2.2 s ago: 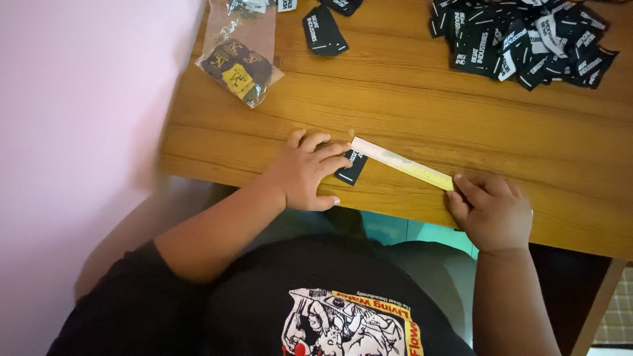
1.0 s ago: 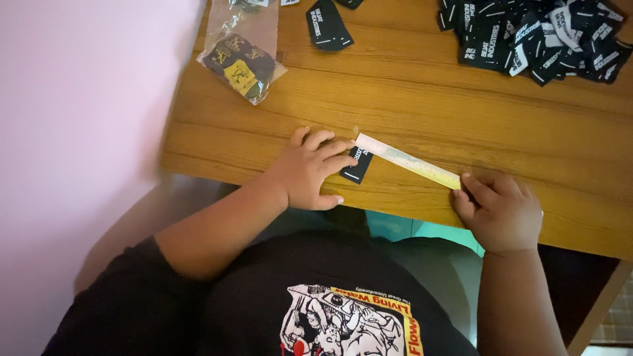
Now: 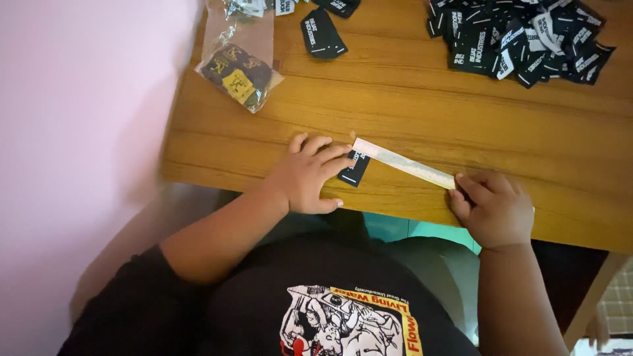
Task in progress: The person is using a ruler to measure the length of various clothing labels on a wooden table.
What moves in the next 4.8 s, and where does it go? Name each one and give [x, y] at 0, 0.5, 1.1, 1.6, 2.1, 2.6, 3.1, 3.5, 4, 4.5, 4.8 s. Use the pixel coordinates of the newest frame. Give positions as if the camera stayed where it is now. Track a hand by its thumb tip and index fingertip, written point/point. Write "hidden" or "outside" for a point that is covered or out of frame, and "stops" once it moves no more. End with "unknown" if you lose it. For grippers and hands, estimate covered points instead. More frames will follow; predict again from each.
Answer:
metal ruler: [410, 166] [411, 166] [413, 162] [431, 146] [411, 164] [398, 165] [397, 166] [400, 162] [394, 167] stops
right hand: [453, 187]/[459, 179] [455, 188]/[460, 179] [456, 188]/[462, 175] [467, 179]/[478, 167] [452, 189]/[466, 178] [438, 189]/[450, 180] [434, 191]/[446, 178] [438, 190]/[451, 176] [436, 190]/[447, 181] stops

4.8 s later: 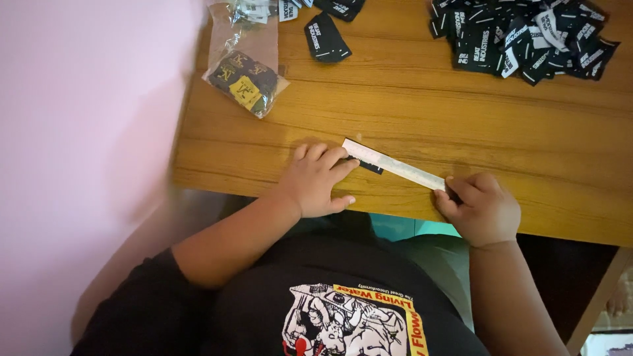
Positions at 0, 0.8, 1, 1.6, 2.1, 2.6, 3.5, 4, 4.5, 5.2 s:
left hand: [351, 200]/[356, 161] [352, 200]/[356, 162] [352, 200]/[357, 162] [352, 200]/[357, 162] [353, 201]/[356, 162] [352, 202]/[355, 163] [350, 198]/[352, 164] [346, 191]/[343, 163] [347, 191]/[343, 164] [347, 192]/[349, 164]
right hand: [441, 190]/[450, 183] [441, 189]/[451, 180] [441, 189]/[451, 182] [444, 187]/[452, 182] [442, 189]/[452, 183] [445, 183]/[456, 179] [449, 187]/[462, 188] [451, 187]/[461, 198] stops

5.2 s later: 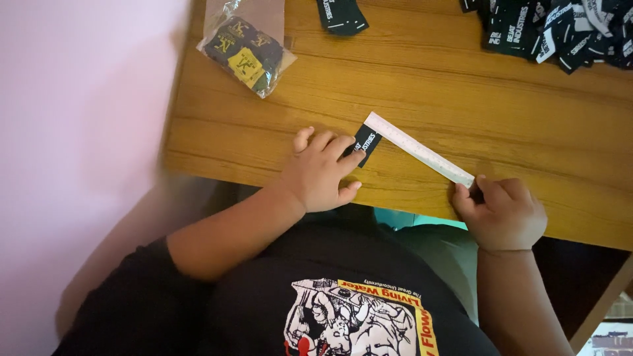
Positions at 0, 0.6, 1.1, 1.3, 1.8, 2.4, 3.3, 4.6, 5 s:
black clothing label with white lettering: [366, 140] [367, 144] [368, 147] [368, 147] [367, 148] [369, 149] [379, 149] stops
left hand: [356, 185]/[360, 155] [356, 186]/[359, 154] [356, 188]/[357, 158] [356, 186]/[354, 155] [355, 178]/[347, 160] [355, 179]/[345, 169] [356, 201]/[374, 173] [360, 191]/[365, 153] [357, 191]/[365, 153]
right hand: [469, 182]/[476, 194] [467, 185]/[476, 195] [466, 184]/[478, 194] [468, 183]/[477, 193] [466, 185]/[479, 197] [469, 183]/[477, 193] [468, 180]/[479, 194] [473, 182]/[486, 182] [471, 181]/[484, 183]

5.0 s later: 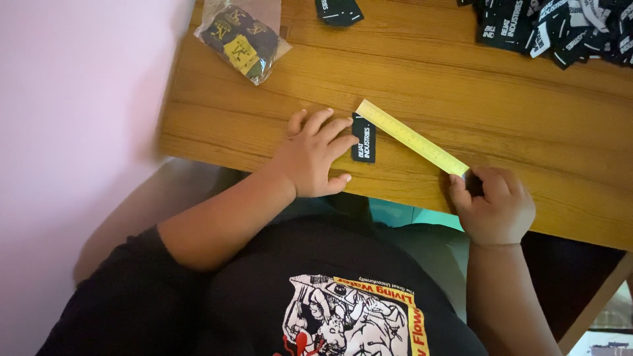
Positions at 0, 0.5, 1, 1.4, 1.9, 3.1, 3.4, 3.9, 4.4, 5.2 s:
metal ruler: [417, 141] [417, 144] [416, 145] [417, 141] [411, 140] [406, 144] [410, 143] [404, 149] stops
black clothing label with white lettering: [364, 137] [363, 134] [360, 122] [361, 125] [365, 125] [366, 130] stops
right hand: [459, 172]/[471, 175] [458, 175]/[469, 180] [456, 173]/[469, 174] [454, 171]/[469, 172] [452, 176]/[469, 166] [443, 176]/[461, 171] [449, 177]/[469, 168] [444, 178]/[462, 172] [442, 178]/[459, 170] [439, 177]/[456, 168]

